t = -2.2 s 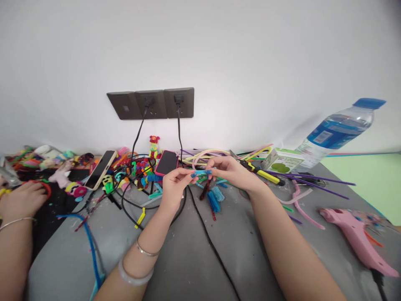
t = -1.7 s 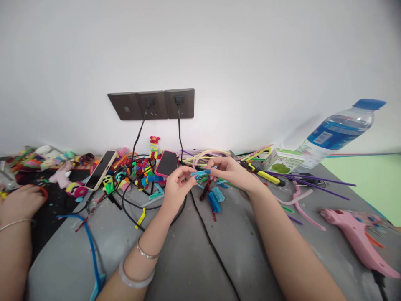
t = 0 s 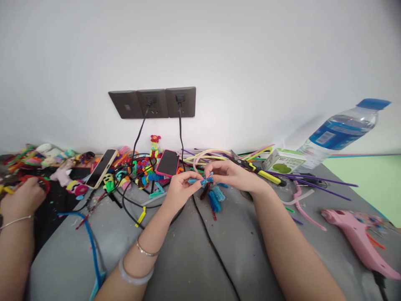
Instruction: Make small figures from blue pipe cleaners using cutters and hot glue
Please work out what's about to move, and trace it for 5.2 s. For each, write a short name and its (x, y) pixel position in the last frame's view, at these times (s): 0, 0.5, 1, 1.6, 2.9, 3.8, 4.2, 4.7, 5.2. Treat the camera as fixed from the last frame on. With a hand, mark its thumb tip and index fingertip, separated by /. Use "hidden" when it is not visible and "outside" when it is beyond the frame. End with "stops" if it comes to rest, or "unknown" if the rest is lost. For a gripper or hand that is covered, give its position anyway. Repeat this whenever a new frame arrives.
light blue folded pipe cleaner: (200, 181) (200, 182) (201, 183) (201, 185) (201, 174) (206, 187) (208, 190) (206, 177) (205, 176)
left hand: (206, 182)/(203, 181) (206, 183)/(203, 183) (208, 183)/(203, 185) (208, 185)/(203, 187) (206, 179)/(204, 178) (214, 191)/(210, 195) (216, 194)/(212, 198) (207, 179)/(205, 183) (204, 185)/(203, 188)
right hand: (207, 179)/(206, 180) (208, 180)/(206, 182) (206, 182)/(207, 184) (205, 183)/(207, 187) (206, 172)/(206, 175) (208, 185)/(209, 186) (208, 189)/(207, 186) (205, 176)/(208, 180) (203, 178)/(202, 179)

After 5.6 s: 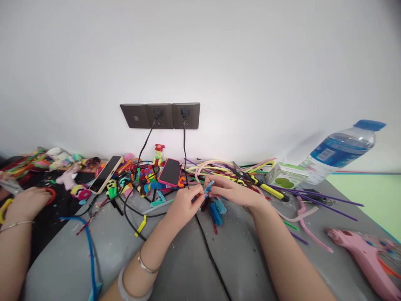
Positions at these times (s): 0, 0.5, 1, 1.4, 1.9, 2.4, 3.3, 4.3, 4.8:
light blue folded pipe cleaner: (209, 187) (208, 190) (205, 187) (202, 188) (197, 189) (204, 193) (201, 189) stops
left hand: (204, 195)/(202, 202) (204, 199)/(202, 205) (200, 188)/(203, 189) (203, 185)/(202, 185) (200, 182)/(198, 184) (206, 186)/(203, 184) (203, 185)/(202, 183) (199, 181)/(196, 180) (201, 182)/(196, 181)
right hand: (206, 191)/(208, 191) (205, 194)/(209, 194) (209, 183)/(210, 184) (206, 189)/(209, 191) (221, 185)/(219, 187) (228, 193)/(226, 192) (206, 190)/(210, 188) (209, 188)/(212, 185) (209, 190)/(212, 189)

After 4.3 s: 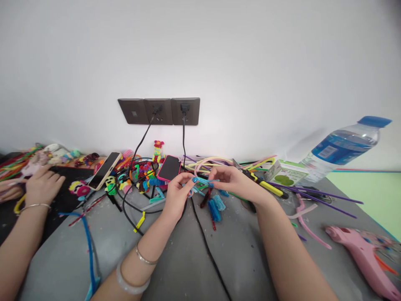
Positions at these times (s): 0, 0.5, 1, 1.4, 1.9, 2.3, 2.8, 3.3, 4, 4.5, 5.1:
light blue folded pipe cleaner: (202, 181) (201, 183) (201, 183) (202, 184) (202, 187) (202, 184) (198, 183) (205, 191) (207, 186) (208, 183) (203, 181)
left hand: (198, 178)/(195, 177) (199, 178)/(194, 178) (200, 179)/(195, 178) (201, 180)/(197, 180) (202, 181)/(198, 181) (204, 186)/(200, 187) (206, 182)/(200, 188) (210, 198)/(202, 199) (209, 193)/(205, 201) (204, 190)/(207, 195) (198, 184)/(204, 183)
right hand: (207, 184)/(211, 182) (208, 187)/(211, 186) (208, 185)/(210, 185) (208, 187)/(209, 188) (208, 190)/(210, 192) (210, 181)/(213, 181) (203, 185)/(205, 184) (208, 195)/(204, 190) (207, 186)/(207, 188) (205, 186)/(206, 188) (203, 181)/(204, 180)

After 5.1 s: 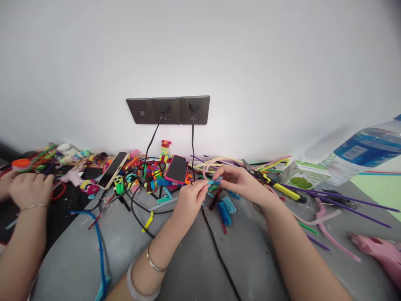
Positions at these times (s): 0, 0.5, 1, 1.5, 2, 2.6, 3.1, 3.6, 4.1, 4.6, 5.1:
light blue folded pipe cleaner: (212, 182) (212, 187) (208, 185) (213, 183) (214, 187) (220, 198) (222, 196) (222, 194) (214, 183) stops
left hand: (207, 186)/(214, 184) (212, 184)/(219, 186) (206, 177)/(213, 183) (211, 186)/(214, 177) (211, 184)/(214, 182) (221, 195)/(218, 190) (221, 194)/(212, 187) (220, 193)/(212, 186) (213, 185)/(205, 184) (211, 183)/(202, 182) (211, 183)/(206, 182)
right hand: (213, 183)/(214, 182) (218, 179)/(218, 183) (219, 175)/(220, 176) (220, 174)/(222, 174) (222, 174)/(218, 175) (221, 172)/(221, 168) (212, 186)/(216, 182) (210, 186)/(216, 188) (217, 178)/(214, 178) (214, 181)/(218, 182) (215, 183)/(220, 181)

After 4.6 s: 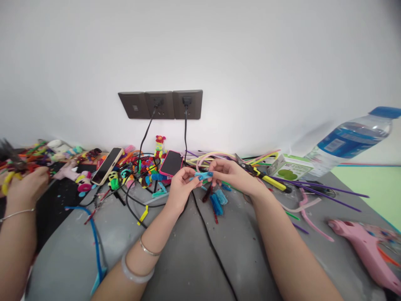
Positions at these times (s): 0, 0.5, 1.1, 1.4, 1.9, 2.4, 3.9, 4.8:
light blue folded pipe cleaner: (204, 176) (205, 176) (207, 177) (206, 176) (203, 172) (207, 174) (215, 171) (212, 172)
left hand: (203, 176)/(195, 175) (204, 175)/(199, 175) (205, 180)/(203, 178) (204, 177)/(199, 177) (202, 173)/(194, 177) (206, 178)/(199, 178) (210, 185)/(206, 180) (207, 188)/(206, 181)
right hand: (206, 174)/(211, 174) (207, 176)/(212, 174) (208, 175)/(214, 174) (209, 173)/(214, 173) (208, 167)/(211, 169) (211, 168)/(212, 169) (221, 164)/(221, 164) (218, 166)/(218, 167)

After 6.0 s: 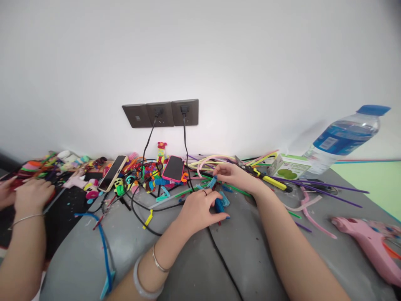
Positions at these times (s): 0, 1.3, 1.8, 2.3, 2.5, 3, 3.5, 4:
light blue folded pipe cleaner: (212, 182) (226, 191) (226, 191) (226, 191) hidden hidden hidden hidden
dark blue folded pipe cleaner: (219, 206) (217, 187) (210, 183) (207, 182) (206, 180) (208, 181) stops
pink hot glue gun: (368, 240) hidden hidden hidden (271, 182) (249, 185) (245, 186) (245, 185)
left hand: (228, 218)/(222, 203) (218, 193)/(219, 183) (211, 188)/(208, 179) (209, 187)/(205, 179) (208, 186)/(206, 175) (209, 186)/(208, 177) stops

